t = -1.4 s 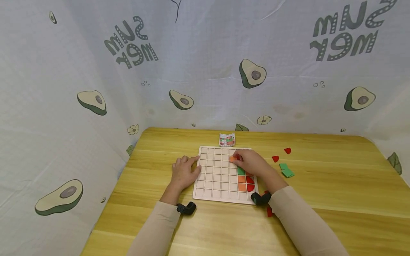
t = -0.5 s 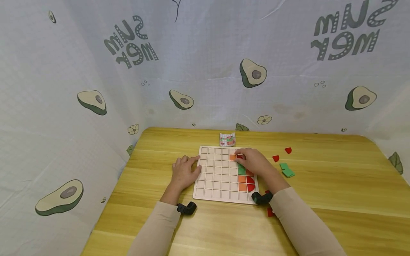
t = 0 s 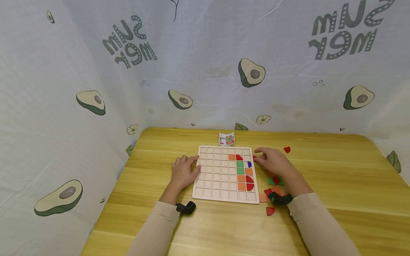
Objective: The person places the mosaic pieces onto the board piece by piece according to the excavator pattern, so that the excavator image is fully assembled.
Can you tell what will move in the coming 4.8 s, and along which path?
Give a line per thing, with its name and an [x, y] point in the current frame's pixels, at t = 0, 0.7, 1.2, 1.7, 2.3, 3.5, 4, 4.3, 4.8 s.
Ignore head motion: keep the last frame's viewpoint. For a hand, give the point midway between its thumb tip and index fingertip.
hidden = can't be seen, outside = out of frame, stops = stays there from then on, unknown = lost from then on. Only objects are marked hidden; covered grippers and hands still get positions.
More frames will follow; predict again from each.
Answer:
red quarter-circle tile: [275, 157] [275, 157] [273, 159] [274, 162] [264, 164] [267, 166] [254, 165] [240, 165] [233, 163]
right hand: [263, 157] [284, 159] [280, 162] [286, 165] [277, 167] [277, 169] [265, 168] [250, 167] [242, 165]

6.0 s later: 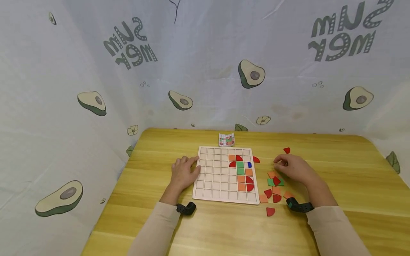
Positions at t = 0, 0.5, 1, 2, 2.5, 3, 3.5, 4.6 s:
green square tile: hidden [285, 174] [274, 171] [264, 167] [246, 170] [233, 171] stops
orange square tile: [272, 174] [272, 174] [272, 174] [272, 174] hidden hidden hidden [262, 174]
green square tile: [287, 171] [287, 171] [281, 175] [271, 172] stops
right hand: [283, 168] [298, 174] [286, 176] [275, 172] [257, 173] [243, 174] [245, 173] [270, 178]

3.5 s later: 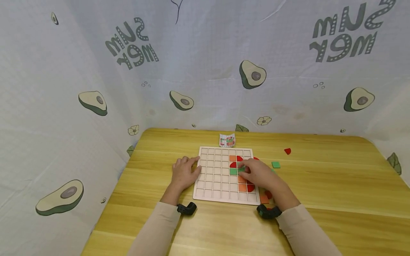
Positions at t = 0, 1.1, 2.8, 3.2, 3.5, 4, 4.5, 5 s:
orange square tile: hidden [263, 174] [235, 179] stops
orange square tile: [264, 199] [264, 199] [264, 199] [264, 199] [264, 199] [264, 199] [264, 196] [241, 191]
right hand: [246, 173] [270, 178] [245, 182] [246, 184] [260, 187] [272, 203] [274, 201] [252, 198]

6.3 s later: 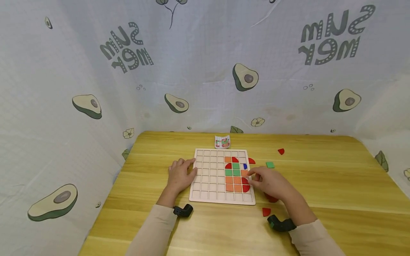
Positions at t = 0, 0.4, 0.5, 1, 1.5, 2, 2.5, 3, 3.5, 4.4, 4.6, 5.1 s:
red quarter-circle tile: [267, 181] [267, 181] [265, 182] [260, 180] [236, 172] [221, 160] stops
right hand: [256, 183] [274, 184] [275, 185] [271, 183] [245, 174] [230, 162] [226, 161] [226, 161] [228, 160] [277, 162] [279, 165] [278, 168]

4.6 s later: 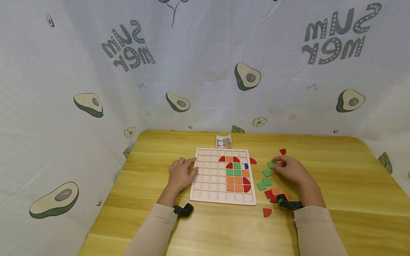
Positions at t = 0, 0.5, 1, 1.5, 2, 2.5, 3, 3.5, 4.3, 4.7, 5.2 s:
green square tile: [271, 165] [270, 166] [251, 166] [222, 167] stops
green square tile: [267, 173] [267, 173] [267, 173] [267, 173] [267, 173] [266, 173] [264, 174] [260, 173] [255, 168] [240, 169] [223, 177]
right hand: [281, 165] [280, 168] [259, 169] [232, 170] [232, 166] [255, 166] [273, 174] [271, 176] [266, 172] [250, 173] [233, 180]

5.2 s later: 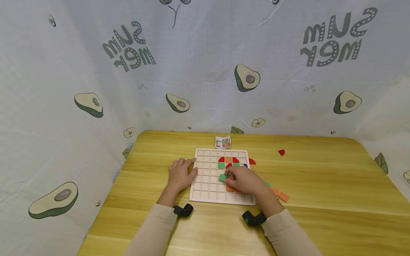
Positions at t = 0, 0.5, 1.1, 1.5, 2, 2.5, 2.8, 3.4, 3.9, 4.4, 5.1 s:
red quarter-circle tile: [252, 161] [252, 161] [252, 161] [252, 161] [252, 161] [252, 161] [252, 162] [252, 162] [253, 164] [257, 171] [237, 177]
right hand: [232, 180] [230, 176] [226, 175] [226, 175] [227, 175] [232, 174] [244, 167] [260, 162] [259, 167] [264, 173] [247, 180]

